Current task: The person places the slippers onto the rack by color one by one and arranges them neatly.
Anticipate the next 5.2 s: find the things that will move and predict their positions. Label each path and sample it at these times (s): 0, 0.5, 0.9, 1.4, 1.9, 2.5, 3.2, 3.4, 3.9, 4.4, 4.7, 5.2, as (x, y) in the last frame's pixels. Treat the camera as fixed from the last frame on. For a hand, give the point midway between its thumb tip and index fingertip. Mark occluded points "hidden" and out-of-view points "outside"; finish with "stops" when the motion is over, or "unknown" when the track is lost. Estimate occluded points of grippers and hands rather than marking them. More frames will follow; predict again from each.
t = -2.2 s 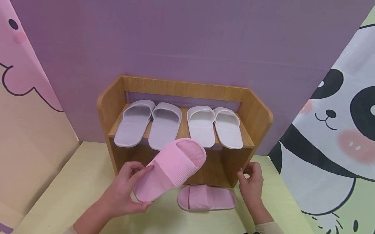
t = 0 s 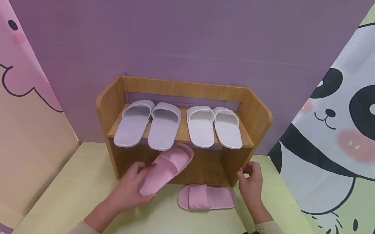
pink slipper: (166, 168) (159, 164) (156, 163) (156, 162) (156, 160) (156, 160) (156, 163) (157, 163) stops
left hand: (163, 178) (161, 173) (160, 170) (160, 169) (161, 168) (162, 168) (163, 171) (163, 171) (163, 171) (162, 171) (161, 172) (148, 173)

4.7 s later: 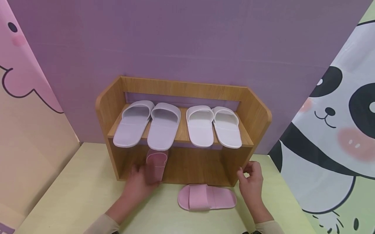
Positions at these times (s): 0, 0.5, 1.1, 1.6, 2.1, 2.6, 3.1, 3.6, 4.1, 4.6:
left hand: (161, 172) (148, 173) (126, 171) (121, 159) (124, 153) stops
right hand: (247, 164) (247, 164) (247, 164) (247, 165) (247, 165) (247, 165) (248, 165) (242, 178) (224, 194) (222, 197)

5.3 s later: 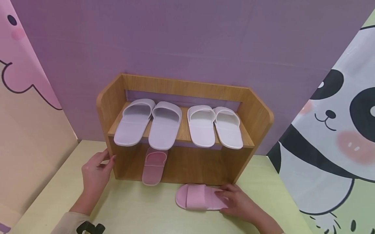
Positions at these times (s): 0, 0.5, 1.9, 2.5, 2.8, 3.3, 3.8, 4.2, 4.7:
pink slipper: (204, 198) (201, 194) (194, 167) (189, 160) (187, 158) (186, 158) (184, 159) stops
right hand: (222, 198) (221, 197) (212, 177) (204, 169) (202, 167) (198, 166) (196, 166) (194, 167) (193, 168)

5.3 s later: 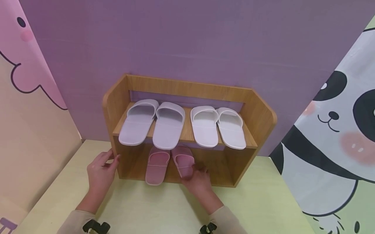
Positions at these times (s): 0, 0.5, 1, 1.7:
right hand: (194, 172) (191, 175) (187, 177) (187, 178)

